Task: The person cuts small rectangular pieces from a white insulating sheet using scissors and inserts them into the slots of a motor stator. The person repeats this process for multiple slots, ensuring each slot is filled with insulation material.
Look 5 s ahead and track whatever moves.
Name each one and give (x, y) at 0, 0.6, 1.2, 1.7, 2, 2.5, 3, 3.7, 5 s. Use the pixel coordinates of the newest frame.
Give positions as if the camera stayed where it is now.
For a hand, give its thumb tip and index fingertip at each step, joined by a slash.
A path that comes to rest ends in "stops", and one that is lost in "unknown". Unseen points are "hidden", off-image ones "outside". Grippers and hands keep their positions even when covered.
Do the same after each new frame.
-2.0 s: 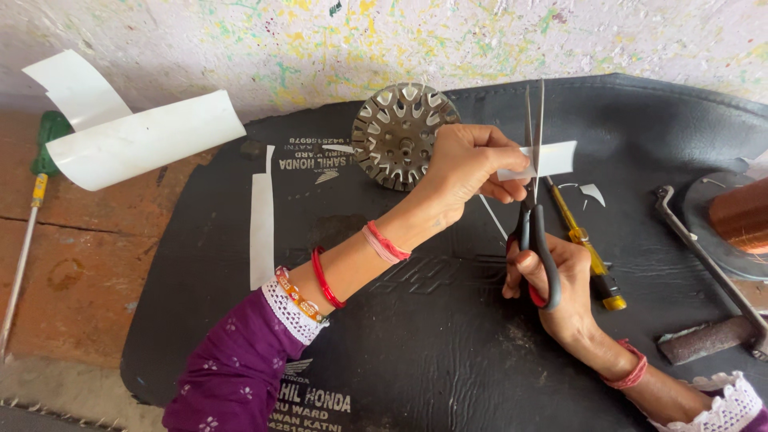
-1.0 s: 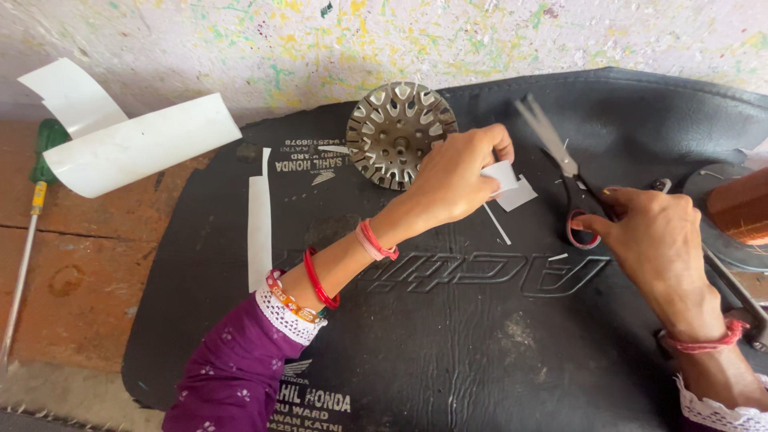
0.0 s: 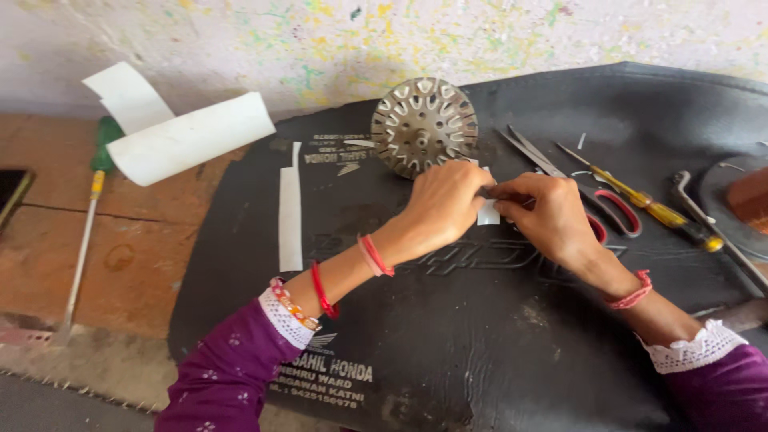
small creased white insulation piece: (487, 211) (477, 204) (473, 206) (476, 206) (476, 209) (478, 211) (479, 212) (481, 210) (472, 212)
left hand: (479, 198)/(485, 187) (469, 203)/(466, 194) (468, 201)/(467, 198) (462, 199)/(459, 204) (464, 203)/(460, 205) (467, 206)/(461, 207) (465, 206)/(457, 209) (464, 224)/(451, 220) (460, 203)/(465, 186)
right hand: (501, 205)/(495, 189) (489, 200)/(481, 186) (486, 201)/(480, 193) (488, 202)/(479, 196) (488, 203)/(479, 195) (496, 207)/(486, 203) (498, 209)/(491, 207) (510, 211)/(483, 201) (477, 227)/(480, 199)

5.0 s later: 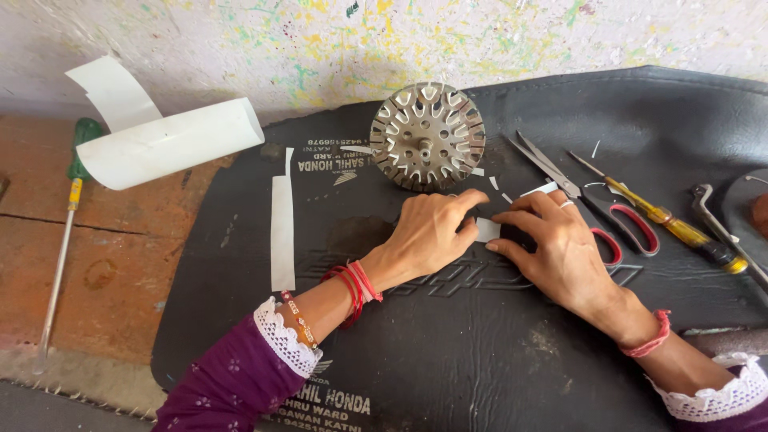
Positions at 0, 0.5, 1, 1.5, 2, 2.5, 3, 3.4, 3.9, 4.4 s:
small creased white insulation piece: (487, 229) (490, 222) (518, 214) (492, 229) stops
left hand: (475, 219)/(480, 200) (482, 214)/(487, 197) (494, 221)/(494, 200) (488, 228)/(484, 215) (479, 222)/(477, 224) (475, 223)/(473, 225) (479, 227)/(472, 227) (481, 231)/(470, 231) (476, 237)/(460, 238) (470, 241)/(473, 230)
right hand: (493, 246)/(497, 216) (503, 233)/(507, 199) (527, 213)/(518, 201) (507, 227)/(502, 209) (506, 229)/(497, 214) (507, 230)/(499, 216) (518, 233)/(502, 224) (517, 235)/(510, 230) (522, 243)/(504, 229) (523, 239)/(503, 227)

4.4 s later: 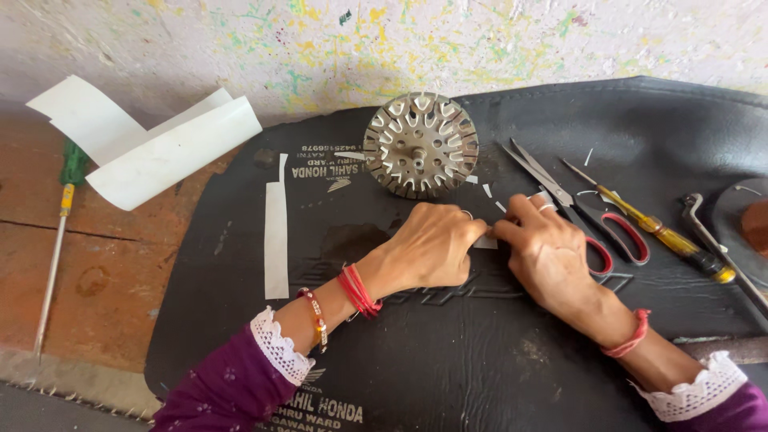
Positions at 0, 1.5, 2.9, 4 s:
small creased white insulation piece: (486, 240) (495, 227) (494, 226) (477, 224)
left hand: (464, 249)/(467, 238) (486, 225)/(492, 221) (487, 220)/(487, 215) (470, 219)/(470, 203)
right hand: (517, 247)/(497, 235) (509, 236)/(504, 224) (502, 236)/(500, 225) (550, 197)/(566, 178)

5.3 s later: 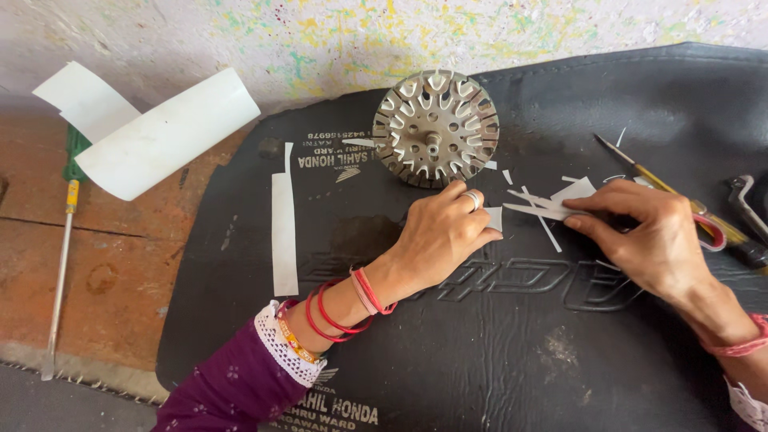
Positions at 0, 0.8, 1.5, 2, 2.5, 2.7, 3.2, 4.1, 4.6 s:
scissors with red and black handles: (600, 220) (608, 232) (609, 234) (602, 229) (613, 239) (610, 238) (605, 235) (601, 237) (605, 241)
left hand: (496, 239)/(481, 228) (493, 244)/(500, 225) (487, 252)/(501, 230) (480, 251)/(499, 233) (483, 251)/(494, 240) (482, 253)/(491, 241) (482, 253)/(497, 239) (493, 237)/(505, 204) (493, 236)/(507, 205)
right hand: (572, 226)/(569, 203) (561, 231)/(564, 217) (560, 231)/(561, 218) (563, 226)/(564, 209) (542, 229)/(557, 219) (541, 228)/(553, 221) (542, 217)/(553, 213) (542, 227)/(528, 215) (551, 239)/(529, 225)

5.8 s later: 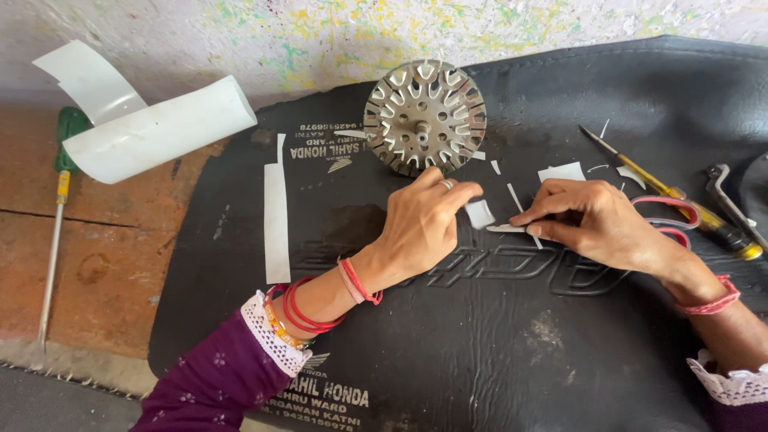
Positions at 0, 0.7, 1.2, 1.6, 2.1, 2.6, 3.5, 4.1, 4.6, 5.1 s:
scissors with red and black handles: (588, 224) (600, 213) (604, 207) (619, 209) (619, 209) (619, 209) (619, 209) (593, 214) (579, 220) (572, 223)
small creased white insulation piece: (479, 214) (477, 219) (466, 219) (492, 221) (497, 217) (502, 228) (478, 209) (467, 210) stops
flat white insulation rectangle: (562, 175) (562, 175) (555, 155) (549, 142) stops
left hand: (448, 210)/(473, 191) (479, 221)/(467, 209) (481, 225)/(477, 209) (495, 217)/(486, 212) (491, 221)/(488, 218) (501, 237)/(495, 234) (476, 211)/(464, 195) (458, 211)/(455, 197) (459, 210)/(451, 203) (461, 211)/(454, 205)
right hand: (533, 237)/(513, 220) (546, 213)/(539, 200) (544, 194)/(547, 180) (500, 223)/(501, 214) (511, 217)/(509, 210) (510, 225)/(511, 221) (534, 207)/(538, 184) (532, 210)/(539, 201) (519, 216)/(523, 204) (506, 216)/(517, 209)

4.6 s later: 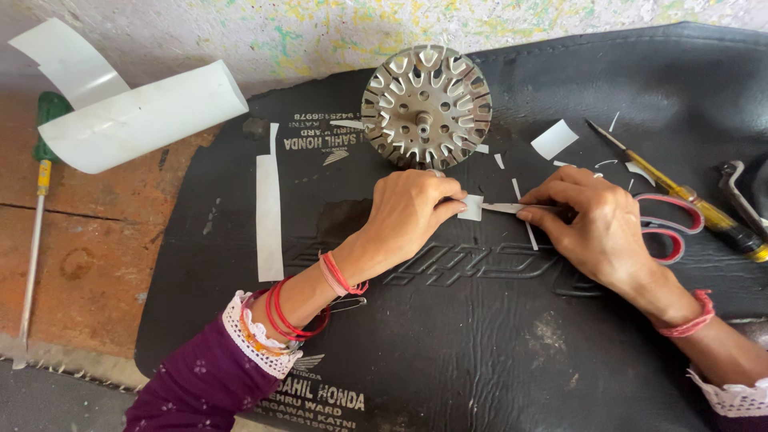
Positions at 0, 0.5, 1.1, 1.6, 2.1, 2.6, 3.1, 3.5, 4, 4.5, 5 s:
scissors with red and black handles: (586, 217) (578, 220) (584, 222) (586, 220) (583, 231) (593, 228) (593, 227) (586, 217) (594, 214) (604, 216) (604, 216)
small creased white insulation piece: (470, 208) (468, 208) (471, 208) (474, 209) (473, 207) (475, 208) (473, 209) (474, 208) (473, 215) (488, 221) (487, 225)
left hand: (463, 206)/(455, 199) (465, 207)/(458, 201) (466, 207)/(459, 204) (469, 209)/(461, 207) (469, 205)/(459, 206) (471, 208)/(462, 206) (472, 208)/(458, 210) (469, 208)/(459, 209) (470, 219)/(465, 199) (480, 228)/(472, 225) (483, 241)/(471, 235)
right hand: (524, 213)/(529, 201) (510, 213)/(522, 205) (513, 210)/(526, 208) (516, 208)/(530, 207) (519, 228)/(528, 223) (529, 220)/(538, 213) (518, 218)/(533, 215) (520, 206)/(529, 204) (529, 196)/(532, 170) (499, 233)/(498, 221) (504, 239)/(504, 227)

